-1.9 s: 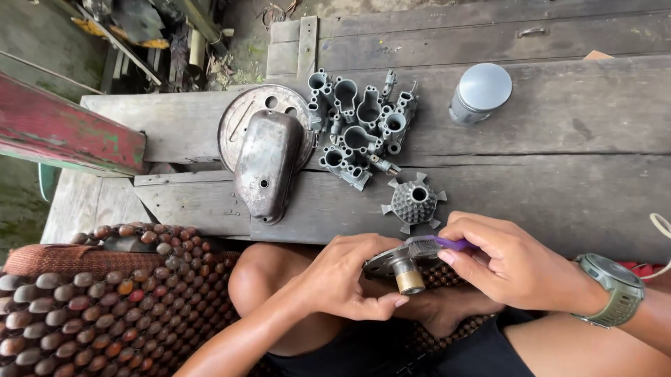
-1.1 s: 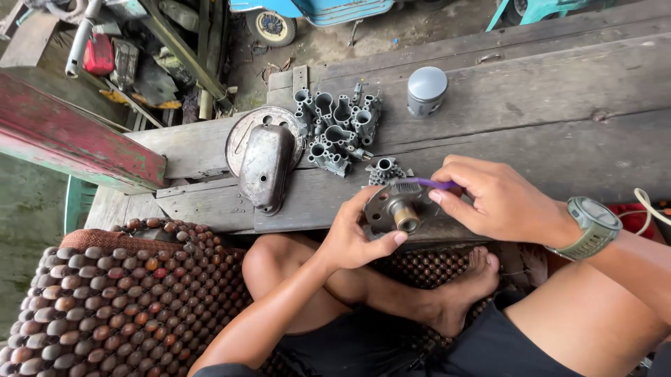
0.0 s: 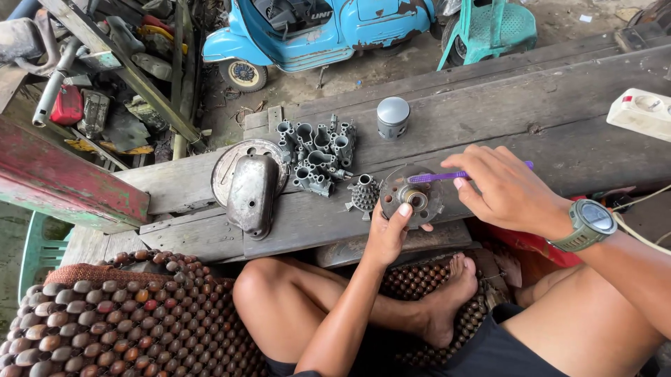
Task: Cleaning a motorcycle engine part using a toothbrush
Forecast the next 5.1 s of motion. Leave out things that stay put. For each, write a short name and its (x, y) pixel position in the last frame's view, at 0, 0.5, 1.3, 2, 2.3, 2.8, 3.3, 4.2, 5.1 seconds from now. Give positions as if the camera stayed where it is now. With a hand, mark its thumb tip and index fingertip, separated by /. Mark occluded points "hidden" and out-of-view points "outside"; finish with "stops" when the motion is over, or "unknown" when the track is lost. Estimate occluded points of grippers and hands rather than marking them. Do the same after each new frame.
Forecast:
round metal clutch plate with holes and hub: (412, 196) (415, 202) (431, 184) (428, 187) (424, 197) (410, 201) (424, 201) (417, 203) (428, 204)
purple toothbrush: (457, 175) (459, 179) (472, 165) (479, 162) (478, 166) (468, 172) (460, 176) (456, 171) (458, 165)
left hand: (408, 208)/(409, 180) (400, 205)/(402, 162) (397, 175)/(414, 139) (385, 178)/(419, 143) (375, 183)/(426, 153) (366, 189)/(420, 161) (381, 190)/(436, 166) (380, 196)/(429, 167) (399, 208)/(424, 160)
right hand: (462, 186)/(447, 163) (463, 188)/(454, 177) (484, 174)/(473, 161) (486, 169)/(477, 158) (482, 174)/(472, 164) (474, 177)/(466, 168) (467, 183)/(456, 174) (465, 180)/(452, 171) (469, 176)/(453, 166)

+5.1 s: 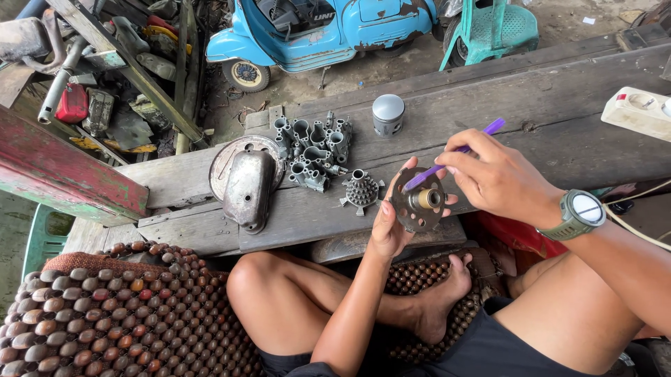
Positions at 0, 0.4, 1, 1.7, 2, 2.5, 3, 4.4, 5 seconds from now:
round metal clutch plate with holes and hub: (418, 200) (417, 201) (420, 208) (419, 204) (416, 207) (454, 185) (442, 209) (439, 209) (437, 209)
purple toothbrush: (447, 161) (450, 157) (452, 162) (453, 155) (449, 154) (501, 136) (487, 154) (495, 146) (482, 156)
left hand: (390, 204)/(415, 157) (385, 206)/(412, 158) (379, 205)/(412, 159) (391, 216)/(398, 156) (386, 214)/(399, 158) (414, 192)/(441, 132) (395, 202)/(453, 174) (388, 203)/(442, 175) (389, 201)/(451, 178)
right hand: (458, 172)/(442, 162) (460, 170)/(444, 160) (458, 175)/(441, 165) (464, 162)/(451, 155) (457, 165)/(449, 160) (510, 149)/(505, 141) (495, 169)/(483, 162) (499, 158)/(491, 150) (487, 167)/(479, 157)

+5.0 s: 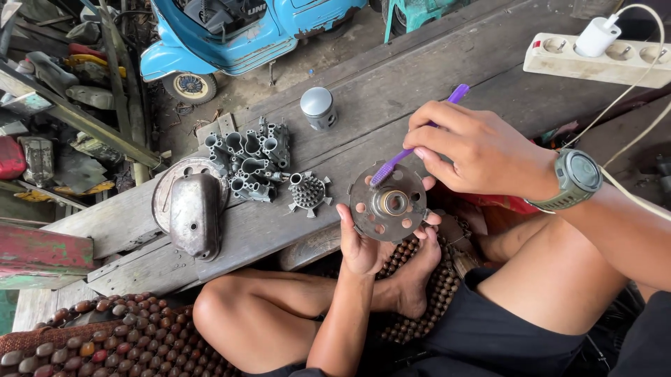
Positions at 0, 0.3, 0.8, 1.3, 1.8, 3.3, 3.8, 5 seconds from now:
purple toothbrush: (415, 142) (417, 137) (414, 135) (420, 131) (421, 137) (426, 135) (430, 125) (434, 124)
left hand: (337, 204)/(397, 166) (335, 205)/(388, 167) (335, 206)/(378, 171) (337, 209)/(381, 173) (337, 210)/(380, 179) (336, 209)/(382, 184) (339, 209)/(383, 186) (342, 229)/(371, 162)
right hand: (423, 152)/(412, 144) (424, 150)/(412, 142) (423, 145)/(414, 138) (426, 143)/(415, 135) (429, 144)/(418, 139) (432, 152)/(417, 145) (435, 144)/(423, 136) (436, 143)/(427, 135)

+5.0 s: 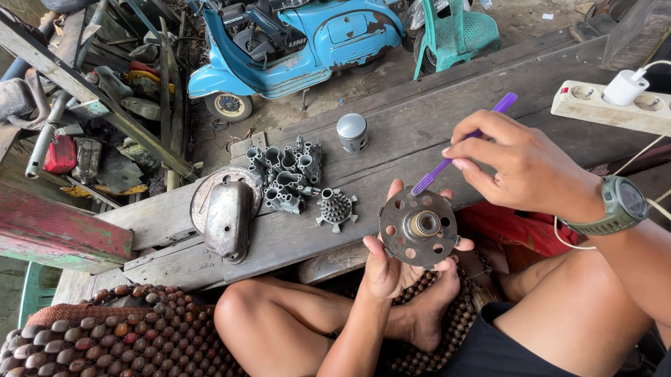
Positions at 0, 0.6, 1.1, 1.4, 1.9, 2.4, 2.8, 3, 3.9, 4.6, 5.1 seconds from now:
round metal clutch plate with holes and hub: (418, 226) (420, 227) (421, 225) (421, 226) (415, 223) (410, 219) stops
left hand: (366, 239)/(397, 180) (380, 242)/(403, 182) (390, 251)/(402, 181) (390, 256)/(409, 184) (368, 240)/(408, 191) (361, 230)/(408, 188) (355, 223)/(404, 191) (358, 223)/(404, 189) (355, 222)/(401, 188) (352, 220)/(401, 187) (356, 224)/(406, 192)

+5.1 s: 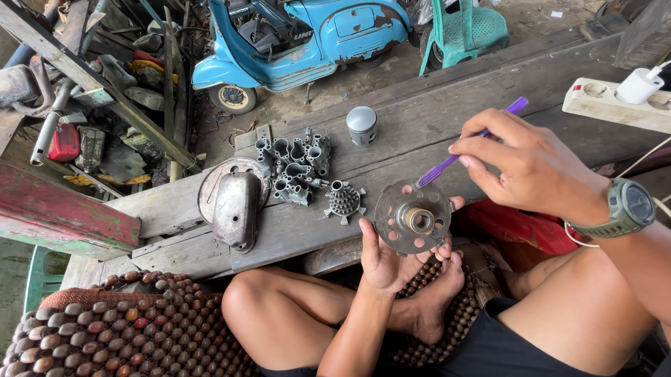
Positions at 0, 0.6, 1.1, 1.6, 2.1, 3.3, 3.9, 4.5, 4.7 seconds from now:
round metal clutch plate with holes and hub: (413, 217) (418, 221) (420, 226) (414, 223) (411, 223) (406, 207) (404, 203) stops
purple toothbrush: (468, 147) (471, 149) (472, 151) (474, 150) (474, 151) (476, 149) (468, 157) (473, 145) (460, 163)
left hand: (360, 219)/(411, 188) (362, 216)/(420, 194) (366, 219)/(433, 198) (359, 216)/(417, 195) (357, 217)/(413, 193) (360, 221)/(411, 190) (358, 215)/(398, 178) stops
right hand: (469, 160)/(458, 150) (474, 163)/(460, 155) (474, 165)/(460, 158) (475, 167)/(461, 159) (473, 168)/(459, 160) (473, 168)/(460, 159) (465, 176)/(453, 169) (467, 170)/(453, 160) (458, 184)/(444, 173)

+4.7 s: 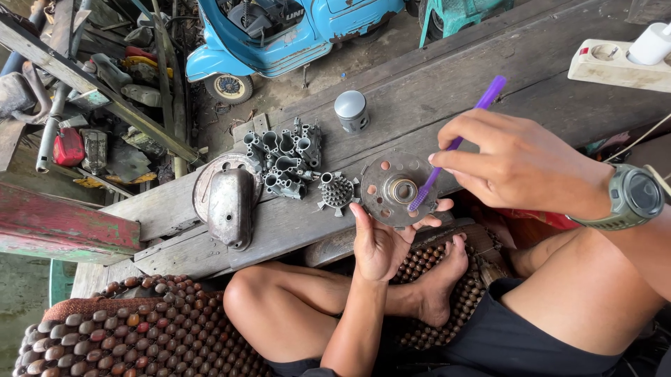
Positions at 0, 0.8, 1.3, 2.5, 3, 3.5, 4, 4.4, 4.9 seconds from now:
round metal clutch plate with holes and hub: (399, 190) (402, 195) (406, 200) (407, 200) (412, 201) (406, 197) (401, 198) (405, 200) (409, 204)
purple toothbrush: (456, 145) (475, 122) (468, 130) (471, 127) (458, 137) (455, 137) (465, 117) (471, 123) (464, 130)
left hand: (351, 204)/(390, 164) (406, 221)/(405, 181) (422, 221)/(389, 182) (427, 223)/(399, 178) (429, 225)/(403, 183) (417, 222)/(406, 193) (409, 222)/(415, 199) (418, 223)/(417, 188) (428, 228)/(420, 189)
right hand: (455, 167)/(439, 157) (475, 148)/(458, 135) (466, 144)/(459, 139) (467, 144)/(458, 136) (464, 151)/(449, 143) (464, 143)/(446, 139) (471, 129)/(452, 126) (473, 136)/(455, 131) (467, 145)/(449, 136)

